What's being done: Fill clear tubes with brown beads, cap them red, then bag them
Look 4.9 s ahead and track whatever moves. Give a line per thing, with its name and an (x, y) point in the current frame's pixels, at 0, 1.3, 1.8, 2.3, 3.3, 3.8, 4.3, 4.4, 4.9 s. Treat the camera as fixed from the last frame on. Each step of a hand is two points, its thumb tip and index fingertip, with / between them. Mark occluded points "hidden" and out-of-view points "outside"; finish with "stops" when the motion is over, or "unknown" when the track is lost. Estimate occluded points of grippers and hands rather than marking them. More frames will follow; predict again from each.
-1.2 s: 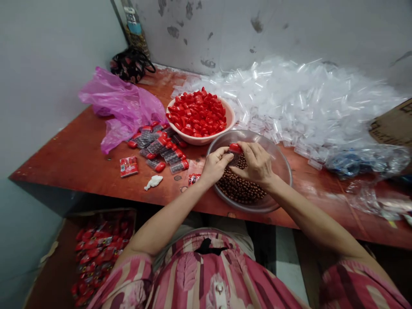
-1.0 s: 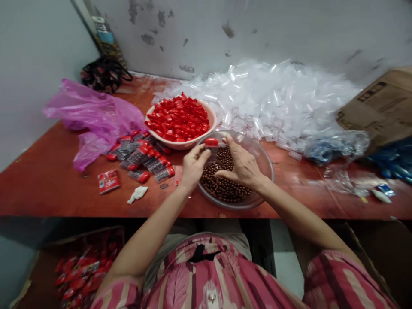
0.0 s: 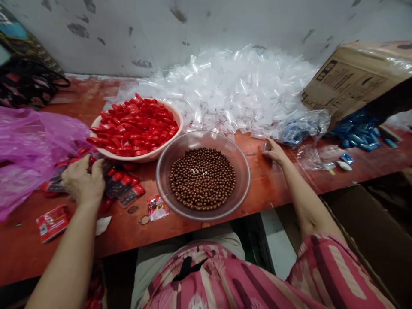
clear plastic tube: (266, 147) (185, 178) (182, 172) (187, 178) (175, 173) (172, 173) (169, 172) (172, 174) (183, 176)
red plastic cap: hidden hidden hidden hidden hidden (159, 116) (181, 154) (183, 157) (189, 163)
left hand: (104, 161)/(99, 157) (169, 171)/(172, 160) (184, 175)/(189, 163) (187, 177)/(192, 167) (179, 173)/(187, 166) (177, 173)/(184, 165) (171, 171)/(176, 163) (173, 172)/(179, 164) (186, 177)/(191, 169)
right hand: (263, 151)/(267, 138) (188, 182)/(176, 176) (190, 180)/(180, 161) (196, 182)/(194, 171) (164, 120)/(164, 122) (157, 119)/(158, 116) (189, 156)/(194, 146) (192, 163)/(194, 153) (196, 172)/(189, 164)

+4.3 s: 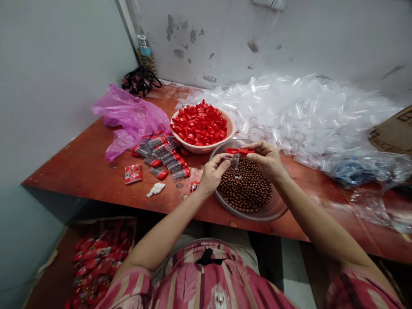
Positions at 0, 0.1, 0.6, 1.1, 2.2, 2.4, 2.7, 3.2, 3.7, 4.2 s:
clear plastic tube: (232, 160) (235, 163) (241, 168) (232, 174) (232, 164) (231, 164) (221, 158) (156, 139) stops
red plastic cap: (239, 151) (239, 154) (246, 160) (237, 167) (234, 156) (233, 156) (222, 149) (163, 137) stops
clear plastic tube: hidden hidden hidden hidden hidden hidden hidden hidden (291, 146) (252, 163)
left hand: (232, 161)/(232, 157) (233, 163)/(235, 159) (239, 171)/(243, 166) (236, 174)/(244, 172) (231, 163)/(235, 159) (230, 162)/(234, 159) (220, 156)/(220, 150) (164, 147)/(164, 143) (186, 143)/(185, 134) (250, 164)/(249, 161)
right hand: (247, 155)/(251, 149) (246, 161)/(249, 154) (250, 169)/(246, 161) (242, 175)/(238, 171) (231, 175)/(236, 149) (230, 173)/(235, 149) (232, 173)/(242, 140) (282, 145)/(287, 144) (289, 143)/(287, 143) (251, 172)/(251, 165)

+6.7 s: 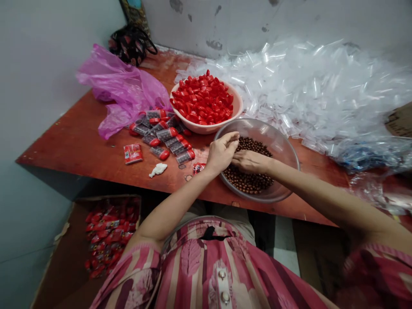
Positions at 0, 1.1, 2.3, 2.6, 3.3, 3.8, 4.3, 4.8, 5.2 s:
clear plastic tube: (234, 160) (248, 151) (238, 139) (238, 140) (246, 147) (245, 143) (245, 144) (246, 145) (251, 152)
red plastic cap: hidden hidden (222, 96) (240, 113) (255, 163) (244, 159) (254, 148) (252, 146) (261, 157)
left hand: (236, 142)/(241, 134) (251, 148)/(252, 140) (237, 134)/(242, 133) (223, 124)/(241, 133) (251, 152)/(252, 145) (247, 144)/(247, 139) (244, 145)/(247, 139) (245, 146)/(249, 140) (249, 153)/(255, 147)
right hand: (237, 164)/(231, 166) (256, 152)/(251, 144) (221, 98)/(221, 95) (241, 103)/(244, 95) (254, 152)/(252, 150) (246, 159)/(247, 160) (253, 154)/(255, 146) (251, 142)/(248, 144) (252, 146)/(247, 147)

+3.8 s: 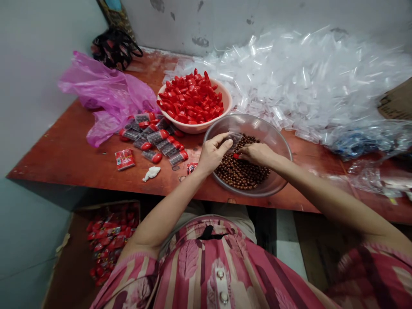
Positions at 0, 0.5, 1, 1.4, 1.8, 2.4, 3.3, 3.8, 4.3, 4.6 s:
clear plastic tube: (234, 140) (233, 141) (235, 142) (239, 148) (241, 142) (235, 151) (238, 147) (236, 149) (166, 127) (149, 128)
red plastic cap: (237, 155) (245, 144) (241, 142) (250, 152) (249, 136) (241, 149) (246, 144) (242, 144) (170, 120) (154, 123)
left hand: (235, 141)/(236, 135) (232, 142)/(236, 135) (233, 143)/(238, 136) (237, 149)/(243, 143) (237, 147)/(242, 140) (236, 152)/(244, 148) (237, 149)/(244, 141) (235, 147)/(241, 140) (166, 124)/(163, 115) (156, 127)/(151, 117)
right hand: (239, 155)/(240, 157) (243, 150)/(246, 142) (239, 138)/(237, 140) (240, 142)/(237, 144) (249, 140)/(251, 124) (244, 153)/(239, 152) (248, 144)/(233, 145) (241, 142)/(234, 140) (282, 114)/(282, 114) (275, 117)/(279, 115)

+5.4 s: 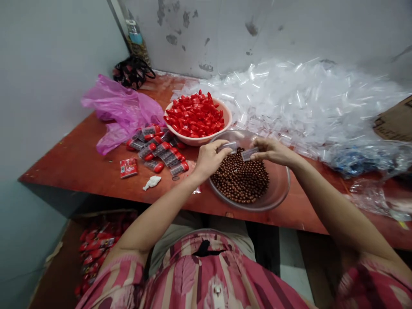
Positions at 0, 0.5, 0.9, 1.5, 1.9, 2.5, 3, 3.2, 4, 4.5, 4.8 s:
clear plastic tube: (249, 154) (225, 163) (226, 160) (225, 167) (235, 160) (235, 156) (232, 155) (230, 154) (228, 152) stops
clear plastic tube: (230, 147) (230, 138) (227, 139) (225, 138) (228, 150) (233, 165) stops
red plastic cap: hidden hidden hidden hidden hidden hidden hidden hidden (212, 113) (223, 111) (231, 120)
left hand: (231, 149)/(232, 145) (227, 139)/(229, 131) (223, 141)/(224, 133) (221, 141)/(222, 133) (225, 147)/(228, 136) (233, 161)/(238, 154) (228, 157)/(234, 150) (229, 156)/(233, 151) (227, 155)/(230, 150) stops
right hand: (248, 159)/(248, 152) (228, 164)/(235, 159) (231, 160)/(230, 158) (226, 172)/(218, 165) (237, 167)/(231, 152) (239, 163)/(234, 150) (238, 145)/(240, 146) (222, 119)/(221, 121) (210, 120)/(210, 116) (219, 116)/(219, 104) (237, 129)/(233, 126)

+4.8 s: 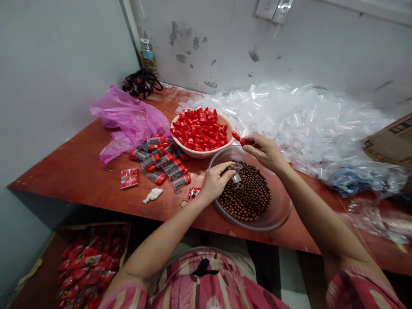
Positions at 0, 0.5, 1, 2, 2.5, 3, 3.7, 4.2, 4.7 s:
clear plastic tube: (235, 167) (236, 170) (237, 173) (239, 175) (235, 170) (233, 171) (228, 166) (190, 155) (155, 146)
clear plastic tube: (236, 178) (236, 178) (236, 178) (236, 178) hidden hidden hidden hidden (238, 169)
red plastic cap: (239, 138) (235, 160) (241, 164) (245, 173) (236, 162) (234, 162) (230, 157) (195, 150) (164, 143)
left hand: (234, 171)/(237, 165) (234, 169)/(237, 165) (238, 175)/(241, 168) (240, 177)/(244, 172) (234, 171)/(236, 166) (234, 168)/(233, 165) (229, 164)/(229, 159) unknown
right hand: (244, 147)/(240, 143) (239, 172)/(233, 164) (246, 173)/(244, 160) (247, 177)/(237, 162) (233, 178)/(240, 155) (233, 176)/(234, 154) (229, 178)/(236, 147) unknown

